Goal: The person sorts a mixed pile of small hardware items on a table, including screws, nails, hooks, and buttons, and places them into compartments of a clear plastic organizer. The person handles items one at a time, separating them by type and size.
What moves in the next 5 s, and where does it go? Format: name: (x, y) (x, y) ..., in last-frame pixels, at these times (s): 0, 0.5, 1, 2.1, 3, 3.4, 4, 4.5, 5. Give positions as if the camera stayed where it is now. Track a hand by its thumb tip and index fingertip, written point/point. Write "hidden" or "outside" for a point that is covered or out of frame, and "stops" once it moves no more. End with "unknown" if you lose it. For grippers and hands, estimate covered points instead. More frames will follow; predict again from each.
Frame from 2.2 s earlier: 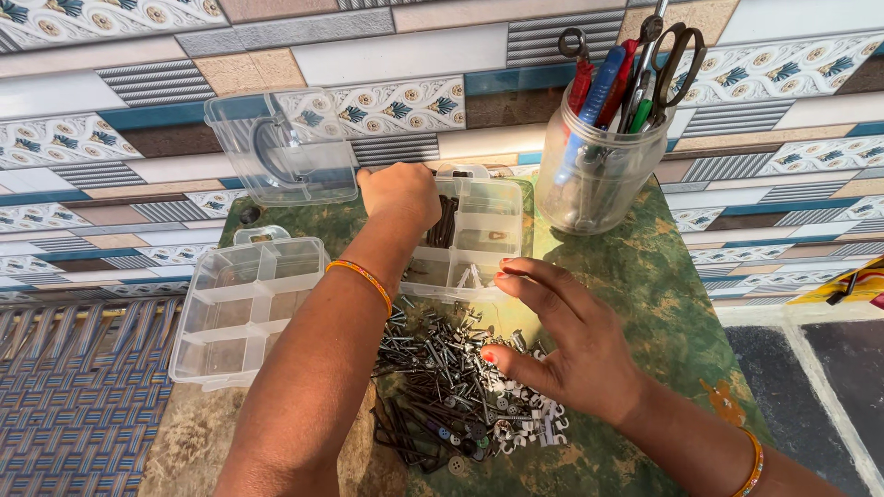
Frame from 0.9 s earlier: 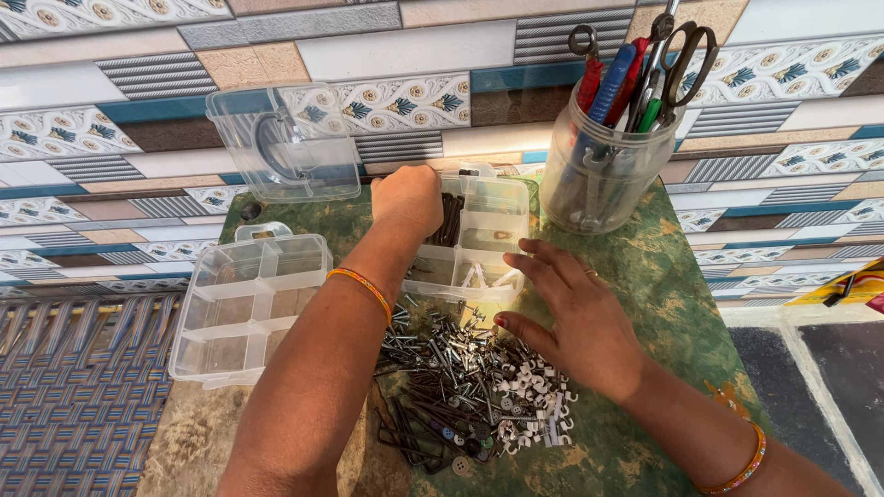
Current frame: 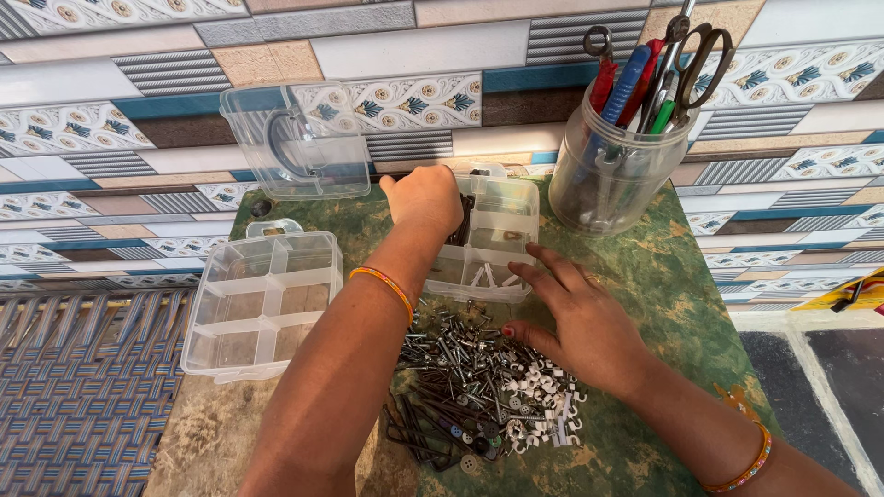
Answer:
left hand: (441, 205)/(443, 198) (441, 197)/(444, 190) (442, 195)/(438, 176) (460, 206)/(431, 168) (432, 361)/(447, 353) (418, 393)/(419, 380) (417, 416)/(410, 403) (423, 403)/(424, 380) (429, 377)/(422, 366)
right hand: (508, 332)/(515, 261) (508, 334)/(516, 263) (507, 337)/(513, 262) (511, 344)/(518, 270) (495, 335)/(494, 282) (464, 428)/(453, 391) (475, 428)/(474, 405) (495, 383)/(493, 369) (485, 379)/(485, 361)

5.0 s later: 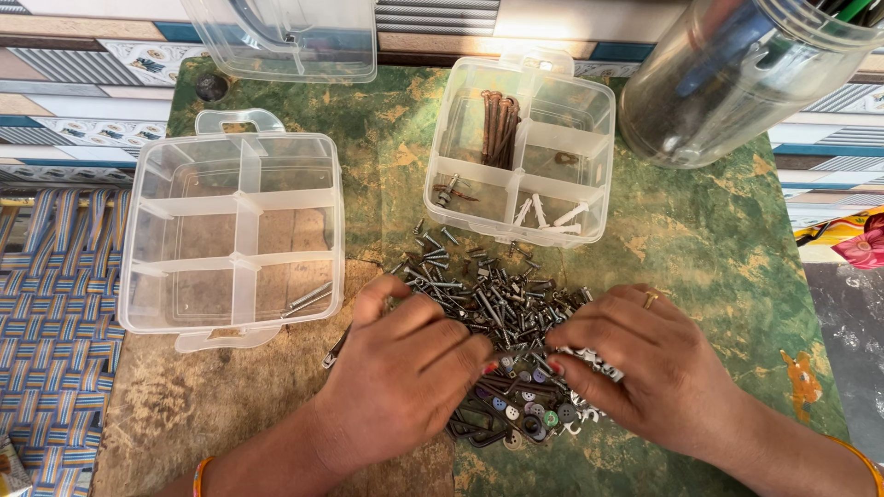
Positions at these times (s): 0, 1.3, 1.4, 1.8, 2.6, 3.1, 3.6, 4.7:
dark brown hair pin: (506, 353) (499, 322) (498, 322) (498, 328) (528, 349) (487, 179) (486, 112) (480, 129)
dark brown hair pin: hidden (500, 373) (508, 376) (542, 334) (536, 346) (485, 177) (483, 116) hidden
left hand: (491, 364)/(484, 350) (471, 344)/(468, 330) (469, 345)/(469, 327) (466, 350)/(472, 323) (488, 369)/(482, 352) (455, 209)/(434, 214) (473, 141)/(458, 135) (478, 352)/(468, 354)
right hand: (556, 363)/(561, 343) (527, 406)/(522, 385) (530, 395)/(531, 377) (589, 339)/(589, 328) (582, 347)/(580, 330) (607, 293)/(611, 262) (609, 288)/(608, 264) (544, 398)/(542, 382)

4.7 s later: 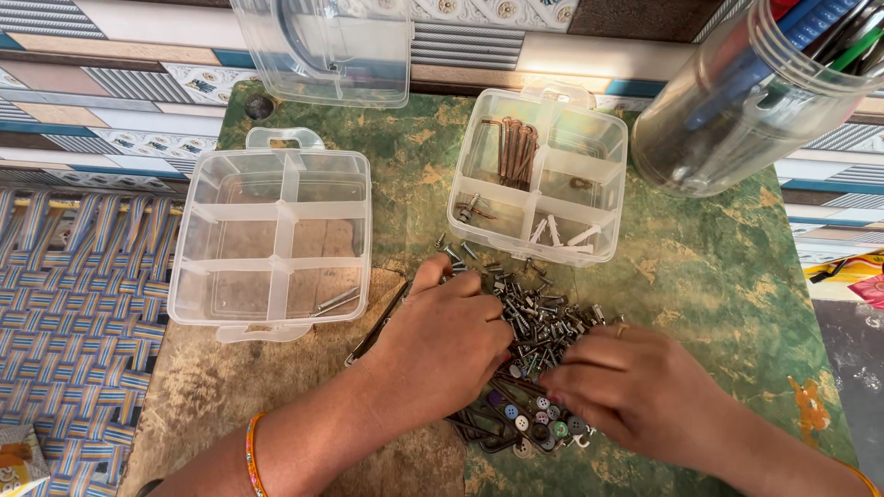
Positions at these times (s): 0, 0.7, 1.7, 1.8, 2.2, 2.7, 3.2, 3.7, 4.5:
dark brown hair pin: hidden hidden (562, 341) (562, 342) (593, 329) (607, 323) (605, 332) (563, 359) (571, 359)
dark brown hair pin: hidden hidden hidden hidden hidden hidden (547, 393) (555, 363) (568, 362)
left hand: (492, 355)/(482, 357) (485, 350)/(490, 347) (556, 366)/(543, 344) (557, 365)/(543, 346) (562, 377)/(559, 355) (493, 417)/(492, 416) (537, 364)/(532, 359) (550, 342)/(552, 338) (562, 369)/(561, 364)
right hand: (553, 401)/(551, 387) (557, 416)/(563, 400) (551, 403)/(579, 299) (549, 405)/(577, 300) (566, 379)/(612, 276) (575, 383)/(625, 264) (573, 390)/(623, 272) (546, 419)/(574, 306) (550, 417)/(588, 311)

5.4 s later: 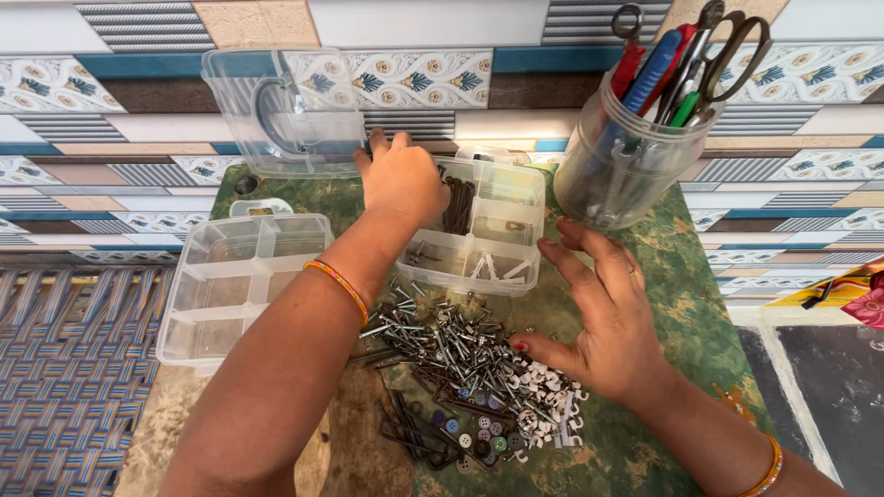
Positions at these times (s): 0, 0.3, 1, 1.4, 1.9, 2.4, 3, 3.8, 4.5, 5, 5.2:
left hand: (439, 189)/(419, 171) (432, 191)/(417, 172) (430, 193)/(415, 171) (430, 199)/(419, 173) (435, 204)/(431, 188) (421, 382)/(430, 369) (429, 450)/(408, 432) (439, 425)/(441, 404) (438, 435)/(436, 418) stops
right hand: (510, 343)/(546, 242) (513, 345)/(548, 246) (512, 345)/(541, 250) (512, 343)/(540, 250) (514, 340)/(540, 247) (512, 340)/(521, 271) (488, 421)/(484, 402) (492, 422)/(496, 409) (489, 428)/(479, 404) (497, 428)/(497, 414) (495, 433)/(497, 417)

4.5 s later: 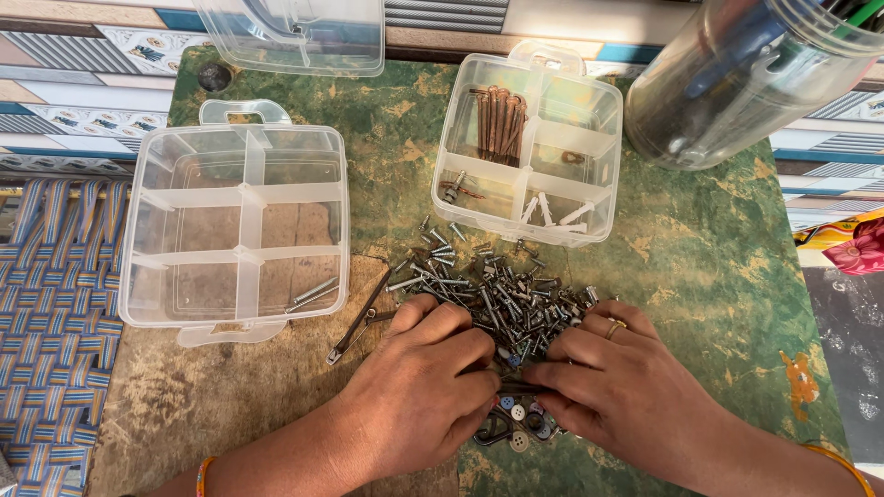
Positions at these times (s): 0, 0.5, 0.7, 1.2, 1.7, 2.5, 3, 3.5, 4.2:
dark brown hair pin: (519, 388) (516, 401) (518, 401) (524, 381) (507, 324) (500, 116) (480, 123) hidden hidden
left hand: (483, 418)/(484, 400) (486, 417)/(490, 401) (490, 416)/(494, 400) (503, 399)/(509, 397) (491, 365)/(512, 355) (484, 132)/(484, 130) (461, 139)/(453, 144) (456, 139)/(480, 129) (460, 270)/(482, 248)
right hand: (540, 408)/(532, 382) (546, 406)/(550, 393) (542, 411)/(547, 394) (538, 393)/(541, 373) (556, 357)/(567, 315) (632, 235)/(631, 207) (617, 246)/(622, 213) (613, 246)/(617, 206) (601, 250)/(606, 211)

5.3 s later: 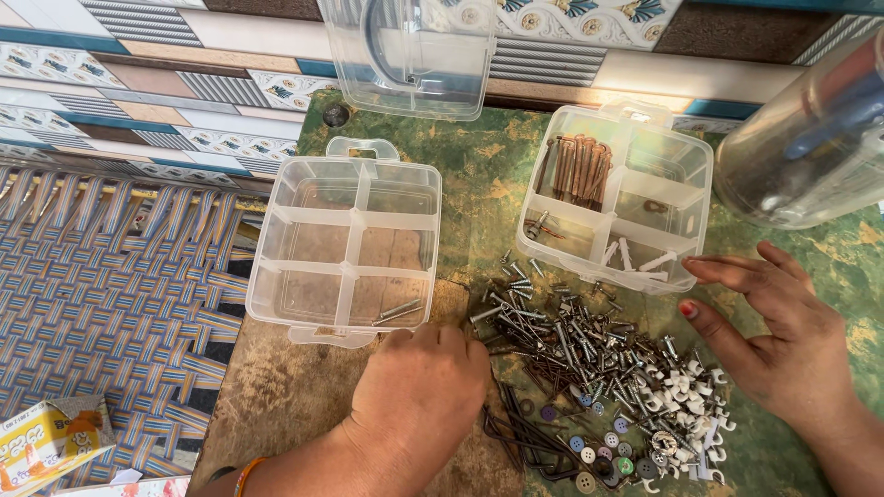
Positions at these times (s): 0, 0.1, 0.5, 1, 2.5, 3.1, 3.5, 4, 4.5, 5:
long dark hair pin: hidden hidden hidden hidden (598, 399) (588, 392) (599, 398) (656, 216) (554, 145) hidden
left hand: (454, 384)/(450, 377) (451, 398)/(455, 386) (450, 398)/(473, 368) (458, 386)/(479, 350) (552, 416)/(556, 402) (543, 405)/(548, 392) (548, 406)/(559, 377) (560, 441)/(569, 417) (547, 449)/(557, 431) (526, 368)/(542, 349)
right hand: (686, 306)/(697, 270) (686, 309)/(696, 271) (688, 313)/(702, 274) (689, 318)/(701, 278) (643, 409)/(638, 388) (636, 409)/(622, 380) (630, 416)/(626, 395) (689, 231)/(707, 222) (583, 172)/(586, 179) (626, 329)/(630, 310)

